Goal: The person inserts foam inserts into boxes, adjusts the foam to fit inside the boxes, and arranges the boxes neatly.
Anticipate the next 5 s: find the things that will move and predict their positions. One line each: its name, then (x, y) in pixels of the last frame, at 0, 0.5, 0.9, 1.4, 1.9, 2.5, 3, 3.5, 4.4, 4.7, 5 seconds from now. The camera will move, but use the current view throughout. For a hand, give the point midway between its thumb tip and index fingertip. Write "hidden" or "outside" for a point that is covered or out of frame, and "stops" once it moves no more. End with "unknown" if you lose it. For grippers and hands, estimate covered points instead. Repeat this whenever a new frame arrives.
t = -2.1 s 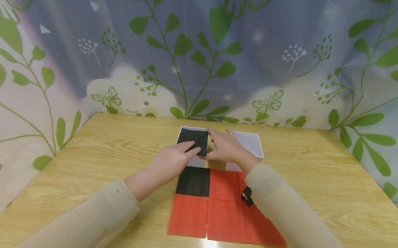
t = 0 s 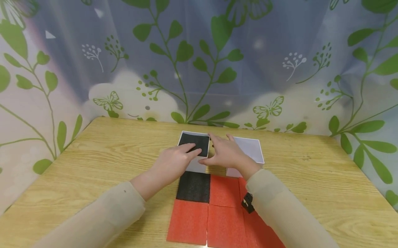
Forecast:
left hand: (196, 152) (196, 152) (196, 157) (194, 161) (194, 161) (194, 161) (201, 159) (208, 143) stops

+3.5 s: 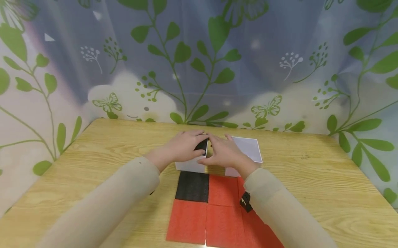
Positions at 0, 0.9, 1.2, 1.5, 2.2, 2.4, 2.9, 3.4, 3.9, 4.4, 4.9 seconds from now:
left hand: (207, 143) (205, 141) (205, 141) (205, 141) (193, 142) (191, 143) (184, 142) (184, 142) (184, 143) (194, 145) (206, 143)

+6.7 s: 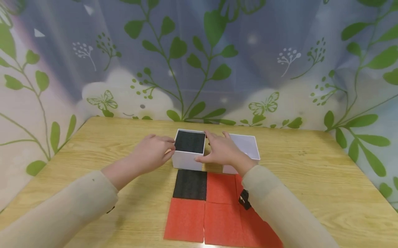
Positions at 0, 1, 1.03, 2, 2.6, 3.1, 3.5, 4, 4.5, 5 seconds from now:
black square foam insert: (190, 185) (192, 186) (192, 185) (193, 185) (192, 184) (194, 175) (195, 173) (190, 170) (184, 160) (186, 154)
left hand: (175, 150) (191, 181) (191, 182) (192, 188) (192, 187) (189, 177) (188, 170) (183, 169) (182, 161) (186, 157)

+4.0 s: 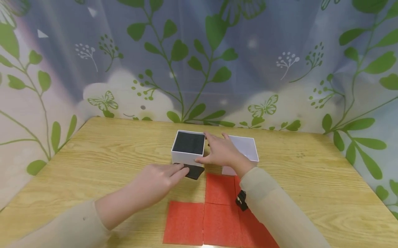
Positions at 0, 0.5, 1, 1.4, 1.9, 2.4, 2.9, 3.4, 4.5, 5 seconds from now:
black square foam insert: (190, 170) (184, 161) (186, 154) (188, 149) (188, 151) (189, 148) stops
left hand: (183, 169) (182, 161) (186, 158) (187, 156) (185, 156) (189, 155) (191, 154) (192, 152) (195, 149) (202, 154)

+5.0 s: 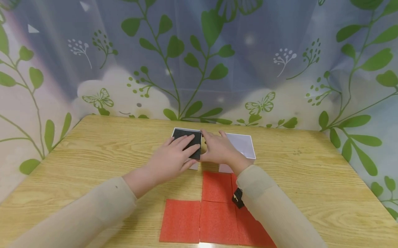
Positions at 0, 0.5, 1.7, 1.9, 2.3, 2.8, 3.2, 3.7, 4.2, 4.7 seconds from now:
left hand: (198, 152) (197, 151) (189, 150) (188, 149) (187, 148) (187, 148) stops

